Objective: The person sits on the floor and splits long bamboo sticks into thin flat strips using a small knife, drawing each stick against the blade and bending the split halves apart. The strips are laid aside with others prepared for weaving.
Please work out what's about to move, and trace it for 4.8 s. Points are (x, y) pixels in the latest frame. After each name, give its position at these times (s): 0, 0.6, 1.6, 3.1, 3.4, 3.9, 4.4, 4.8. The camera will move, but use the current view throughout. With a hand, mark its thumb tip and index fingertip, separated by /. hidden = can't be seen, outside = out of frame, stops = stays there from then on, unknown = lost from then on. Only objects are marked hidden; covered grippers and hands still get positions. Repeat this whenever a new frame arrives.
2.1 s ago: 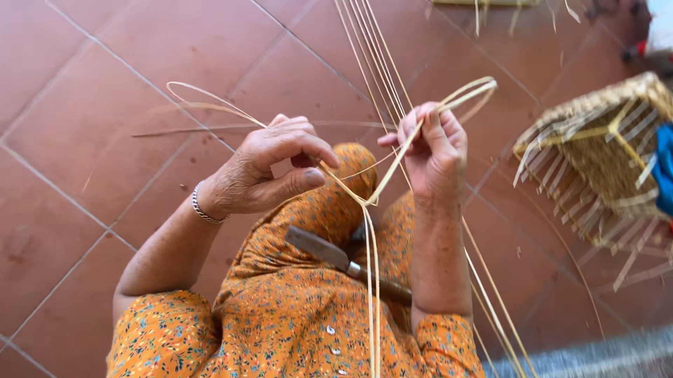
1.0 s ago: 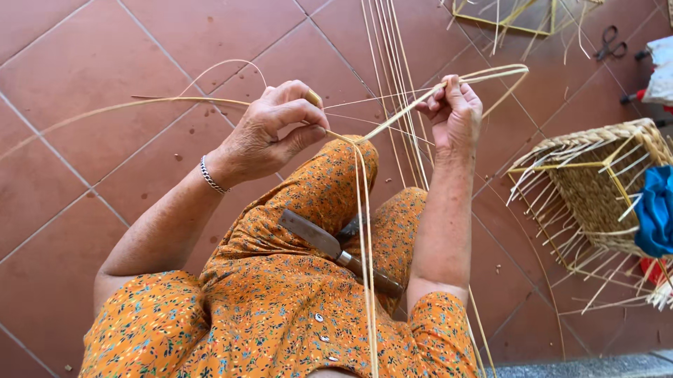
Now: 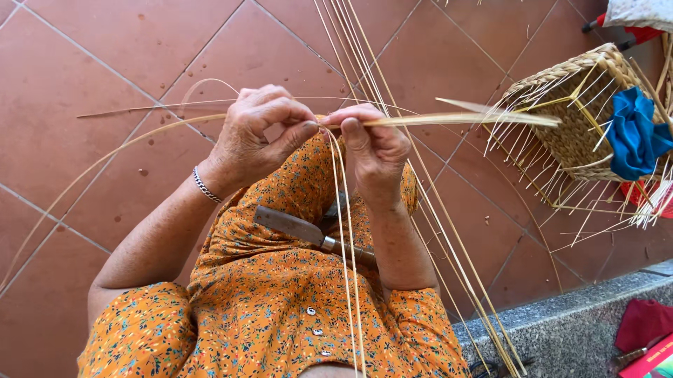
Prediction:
long split bamboo strip: (326, 124) (326, 117) (318, 98) (337, 71) (354, 104) (377, 249) (448, 372) (435, 344)
left hand: (316, 130)/(307, 122) (313, 118)/(313, 117) (305, 99)/(305, 99) (323, 81)/(320, 76) (345, 110)/(338, 104) (339, 252)/(347, 245) (250, 367)/(265, 324) (344, 309)/(348, 263)
right hand: (349, 120)/(335, 118) (375, 80)/(359, 87) (378, 64)/(365, 69) (360, 65)/(345, 58) (384, 91)/(367, 89) (416, 231)/(384, 226) outside (458, 364)/(416, 357)

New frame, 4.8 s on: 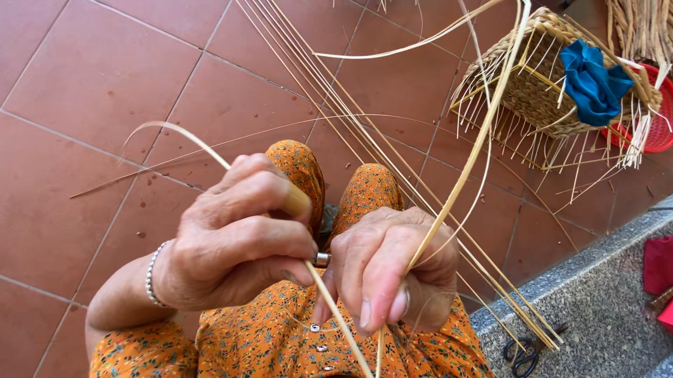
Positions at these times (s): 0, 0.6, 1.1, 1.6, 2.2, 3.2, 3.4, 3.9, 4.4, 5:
long split bamboo strip: (394, 294) (357, 241) (291, 180) (292, 165) (284, 142) (285, 129) (281, 137) (278, 126) (283, 117) (292, 105)
left hand: (315, 287)/(306, 244) (308, 208)/(301, 185) (282, 188)/(276, 178) (269, 162)/(265, 159) (281, 151)/(273, 142) (276, 140)/(275, 137) (268, 133)/(269, 142) (264, 120)/(261, 137) (267, 116)/(264, 130) (280, 116)/(278, 108)
right hand: (406, 300)/(379, 310) (409, 115)/(386, 131) (413, 78)/(397, 85) (404, 74)/(392, 77) (410, 131)/(364, 82) (327, 101)/(319, 109) (322, 104)/(317, 112) (336, 96)/(330, 103) (341, 90)/(334, 94) (319, 95)/(303, 98)

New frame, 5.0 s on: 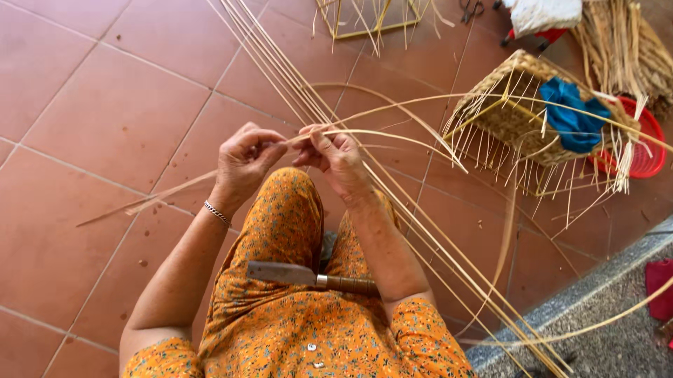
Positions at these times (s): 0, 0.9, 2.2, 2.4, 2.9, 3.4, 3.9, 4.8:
long split bamboo strip: (294, 140) (403, 352) (342, 263) (325, 239) (322, 221) (333, 221) (332, 204) (328, 191)
left hand: (284, 149)/(282, 142) (275, 375)/(269, 356) (318, 244)/(314, 225) (320, 244)/(315, 233) (318, 218)/(315, 210) (313, 218)/(312, 208) (327, 216)/(328, 209) (311, 193)/(313, 190)
right hand: (319, 131)/(304, 134) (423, 364)/(385, 368) (391, 162)/(380, 176) (390, 146)/(380, 163) (426, 167)/(386, 155) (356, 218)/(341, 217) (357, 175)/(349, 183) (366, 154)/(360, 159)

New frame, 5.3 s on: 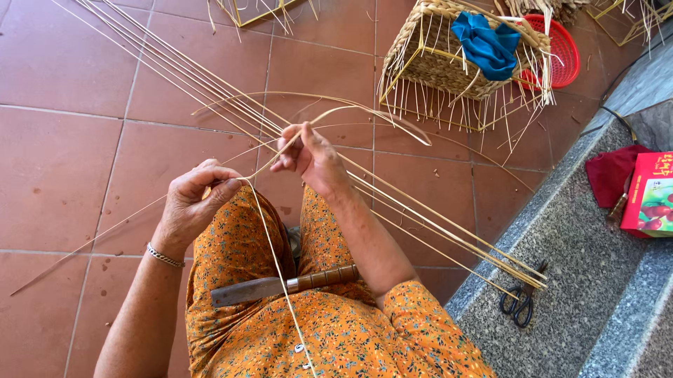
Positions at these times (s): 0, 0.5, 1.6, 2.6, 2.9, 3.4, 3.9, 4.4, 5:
long split bamboo strip: (253, 176) (256, 170) (233, 151) (148, 143) (107, 142) (115, 199) (241, 174) (250, 176) (224, 168)
left hand: (241, 186)/(241, 180) (230, 180)/(231, 184) (207, 188)/(205, 195) (83, 167)/(95, 178) outside/(12, 214) outside outside (31, 297)/(14, 280) (230, 176)/(224, 151)
right hand: (304, 131)/(287, 138) (266, 154)/(258, 167) (269, 113)/(268, 126) (273, 207)/(266, 215) (307, 173)/(296, 158) (280, 254)/(294, 150) (376, 112)/(362, 105) (251, 154)/(235, 155) (176, 240)/(174, 217)

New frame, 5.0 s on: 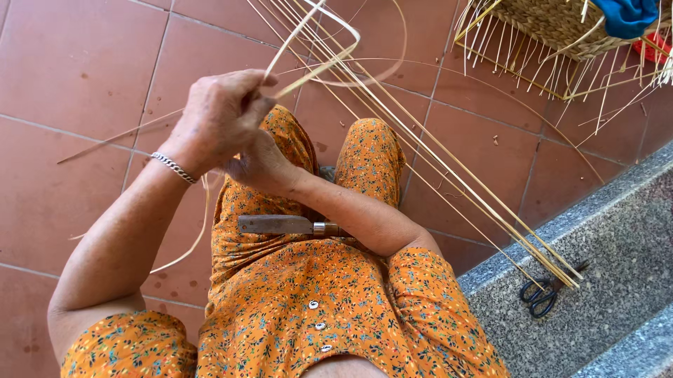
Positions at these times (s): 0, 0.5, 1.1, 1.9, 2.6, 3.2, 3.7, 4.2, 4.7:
knife with wooden handle: (312, 228) (312, 228) (312, 228) (312, 228) (312, 228) (306, 225) (323, 190) (317, 163) (321, 150)
long split bamboo strip: (268, 92) (189, 102) (227, 98) (288, 116) (222, 95) (243, 84) (235, 90) (247, 110) (262, 118)
left hand: (273, 103)/(270, 71) (183, 109)/(189, 103) (129, 162)/(133, 155) (273, 130)/(271, 122) (220, 101)/(218, 96) (239, 88)/(237, 91) (235, 96)/(230, 95) (245, 114)/(241, 111) (258, 125)/(253, 121)
right hand: (210, 163)/(210, 137) (364, 54)/(331, 64) (375, 41)/(371, 10) (350, 64)/(332, 45) (432, 73)/(435, 71) (326, 227)/(318, 198) (334, 206)/(329, 198) (328, 165)/(328, 168) (326, 147)/(325, 149)

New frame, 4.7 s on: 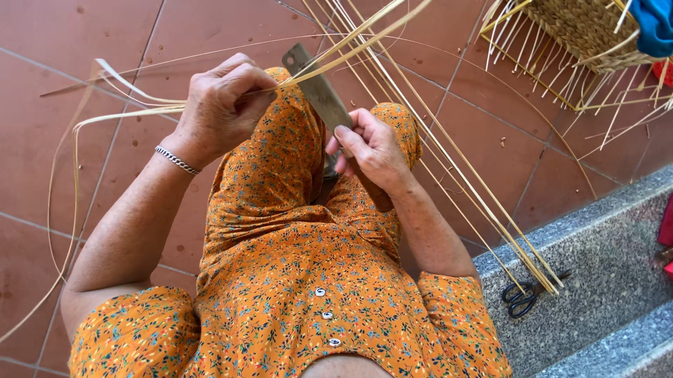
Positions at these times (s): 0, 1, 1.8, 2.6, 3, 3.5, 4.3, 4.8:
knife with wooden handle: (345, 131) (435, 94) (523, 98) (365, 77) (469, 89) (444, 86) (428, 83) (462, 91)
long split bamboo strip: (279, 86) (189, 105) (150, 66) (289, 63) (350, 34) (426, 32) (389, 18) (347, 32)
left hand: (273, 92)/(269, 88) (178, 110)/(171, 108) (137, 81)/(136, 78) (249, 79)/(252, 73) (213, 45)/(213, 42) (361, 34)/(369, 1) (374, 15)/(378, 9) unknown
right hand: (342, 128)/(340, 130) (431, 75)/(429, 84) (527, 89)/(520, 81) (368, 62)/(356, 25) (466, 63)/(469, 9) (437, 61)/(435, 20) (428, 64)/(431, 20) (468, 71)/(466, 62)

